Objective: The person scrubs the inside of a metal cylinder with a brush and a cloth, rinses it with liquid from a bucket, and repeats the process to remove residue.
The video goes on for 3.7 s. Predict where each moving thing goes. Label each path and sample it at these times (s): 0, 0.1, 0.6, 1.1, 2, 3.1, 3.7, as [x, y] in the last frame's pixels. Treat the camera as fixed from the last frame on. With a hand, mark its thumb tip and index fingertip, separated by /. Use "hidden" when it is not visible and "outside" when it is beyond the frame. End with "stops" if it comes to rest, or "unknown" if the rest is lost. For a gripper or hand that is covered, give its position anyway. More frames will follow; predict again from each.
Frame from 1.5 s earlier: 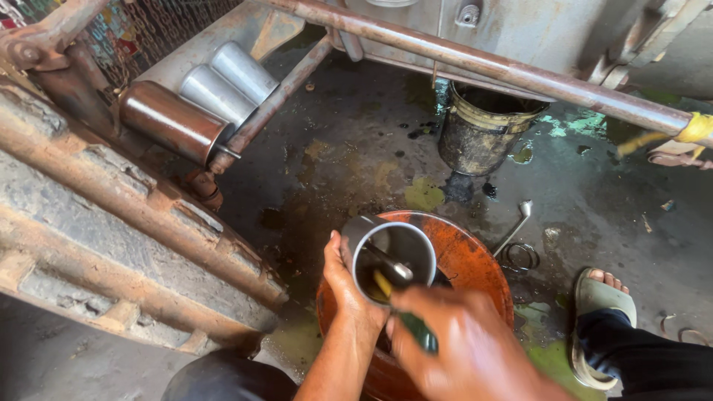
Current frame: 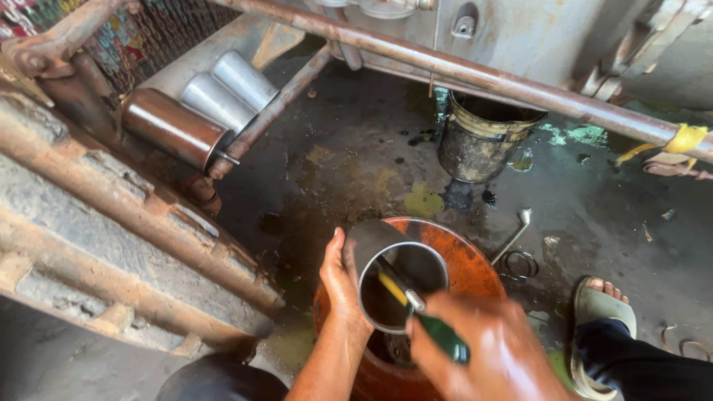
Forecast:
metal cylinder cup: [396, 278] [392, 269] [391, 268] [388, 277] [394, 272] [396, 269] [403, 263]
green-handled brush with yellow bristles: [426, 323] [427, 301] [431, 314] [418, 328] [416, 328] [457, 289] [520, 258]
left hand: [331, 230]/[369, 227] [331, 232]/[368, 229] [328, 234]/[364, 229] [330, 234]/[362, 233] [333, 232]/[368, 228] [336, 227]/[371, 227] [414, 246]/[389, 215]
right hand: [422, 328]/[424, 320] [418, 316]/[416, 297] [415, 328]/[413, 302] [400, 335]/[403, 311] [394, 331]/[397, 301] [442, 301]/[432, 282] [500, 265]/[507, 241]

